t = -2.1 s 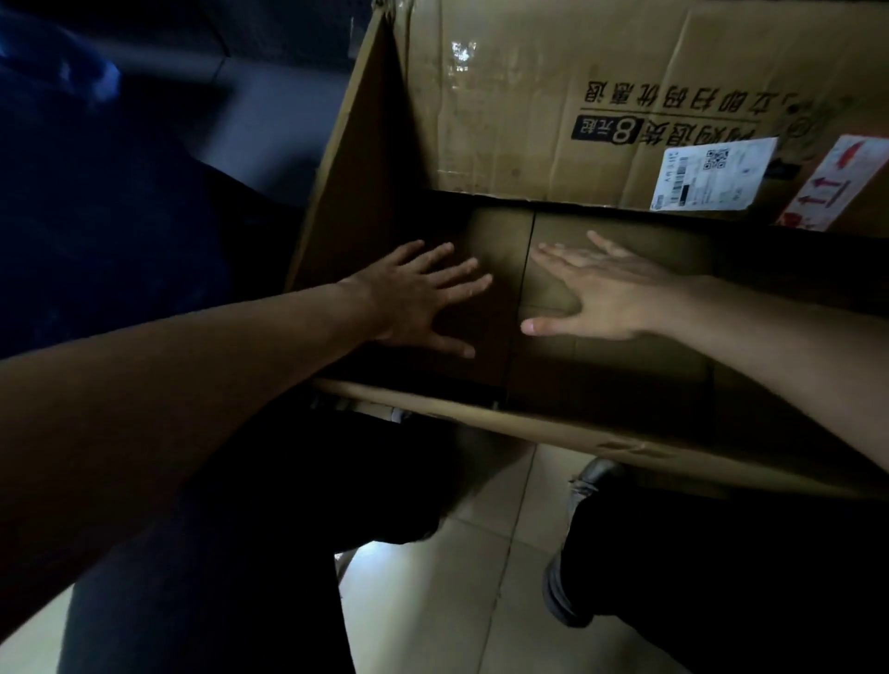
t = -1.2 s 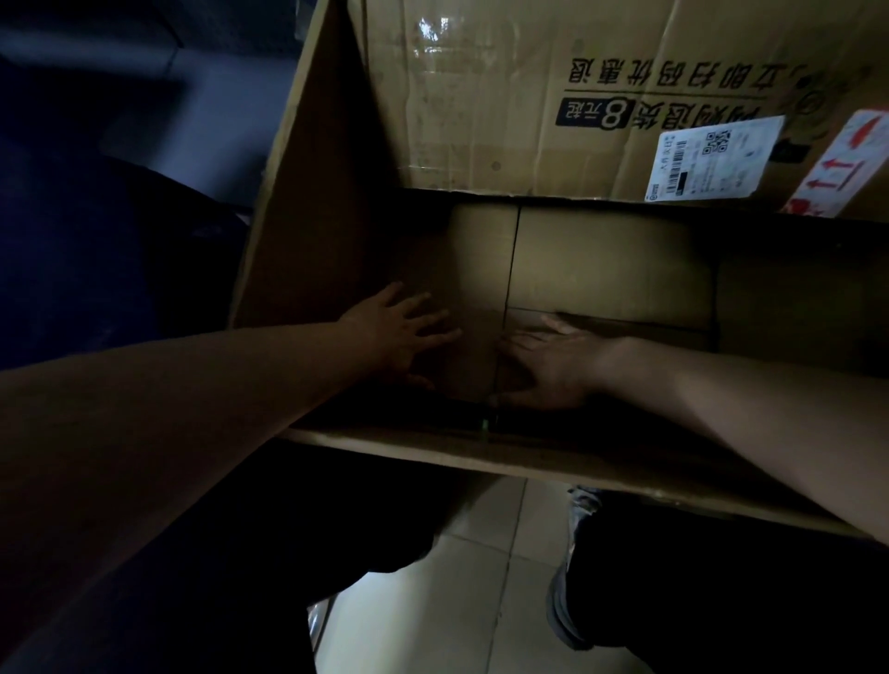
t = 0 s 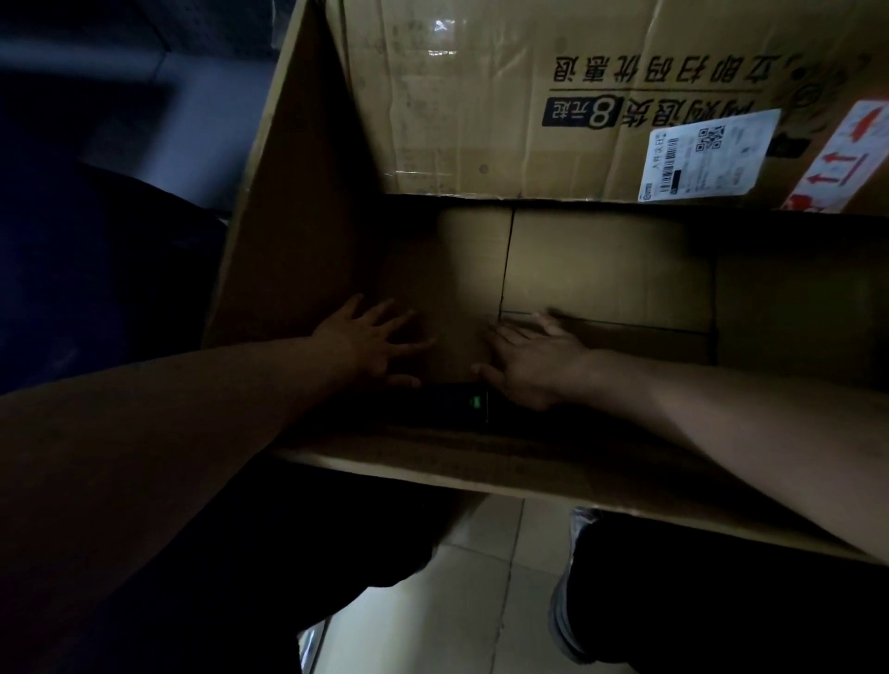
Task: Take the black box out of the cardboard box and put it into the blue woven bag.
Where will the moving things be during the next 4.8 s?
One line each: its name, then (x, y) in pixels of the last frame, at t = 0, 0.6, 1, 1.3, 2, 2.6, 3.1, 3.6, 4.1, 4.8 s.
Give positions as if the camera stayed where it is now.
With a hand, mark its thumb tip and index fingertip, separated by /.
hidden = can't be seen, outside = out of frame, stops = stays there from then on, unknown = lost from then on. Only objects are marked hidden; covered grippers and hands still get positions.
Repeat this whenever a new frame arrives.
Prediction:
black box with white shipping label: (442, 404) (442, 404) (441, 367) (481, 331) (502, 319) (543, 302) (546, 292) (573, 270) hidden hidden
left hand: (417, 377)/(437, 335) (438, 307)/(450, 263) (427, 339)/(453, 301) (433, 349)/(455, 309) (453, 358)/(468, 307) (476, 333)/(496, 261) (474, 313)/(481, 252) (490, 285)/(498, 200) (491, 291)/outside unknown
right hand: (468, 369)/(481, 325) (491, 337)/(499, 284) (514, 371)/(469, 345) (550, 347)/(514, 310) (541, 367)/(533, 284) (596, 294)/(574, 275) (586, 314)/(565, 252) (623, 270)/(588, 200) outside unknown

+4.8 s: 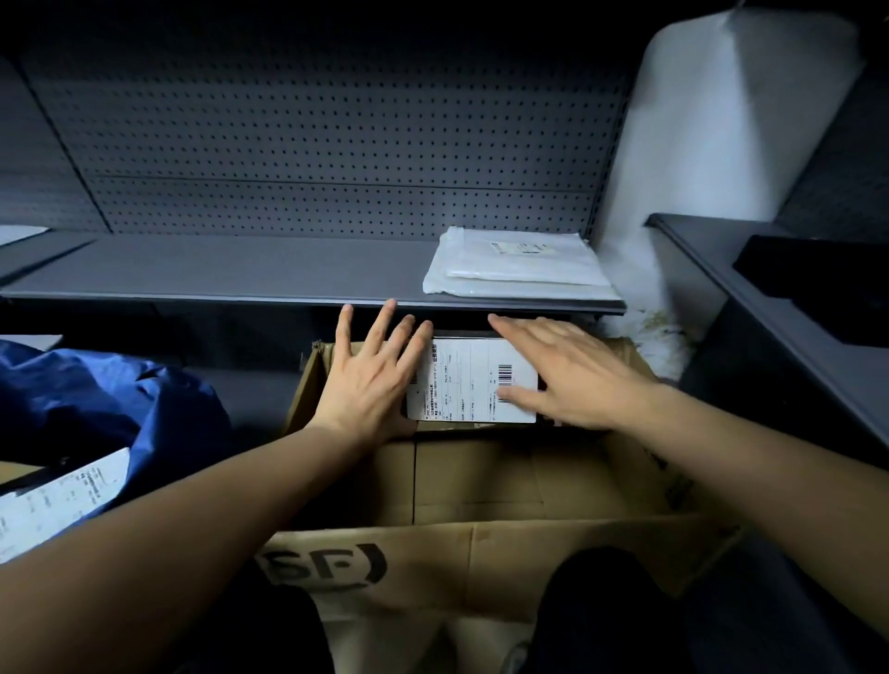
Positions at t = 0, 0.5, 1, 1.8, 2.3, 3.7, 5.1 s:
black box with white shipping label: (475, 378) (534, 348) (635, 323) (778, 340) (748, 346) (744, 353) (706, 359)
left hand: (411, 423)/(413, 324) (465, 408)/(470, 294) (557, 386)/(568, 256) (668, 402)/(697, 265) (662, 406)/(680, 273) (656, 413)/(674, 281) (613, 427)/(622, 287)
right hand: (500, 397)/(498, 313) (583, 410)/(594, 298) (701, 385)/(720, 268) outside outside outside (775, 436)/(817, 296)

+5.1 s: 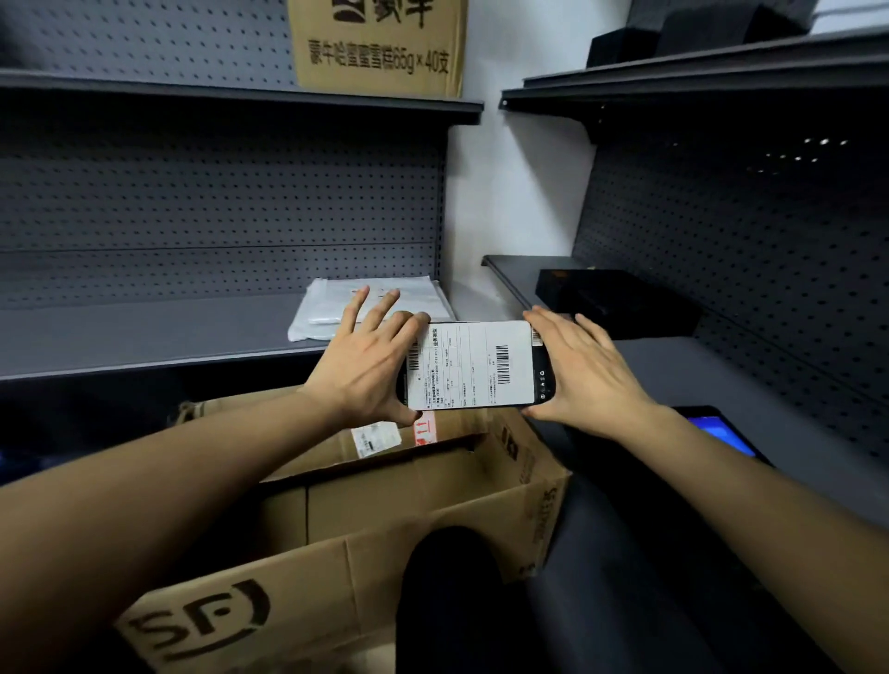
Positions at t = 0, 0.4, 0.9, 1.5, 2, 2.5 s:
black box with white shipping label: (476, 364) (339, 356) (120, 374) outside outside outside
left hand: (420, 423)/(417, 321) (284, 426)/(269, 311) (32, 476)/outside outside outside outside
right hand: (522, 409)/(531, 314) (394, 397)/(388, 300) (198, 407)/(172, 302) outside outside outside

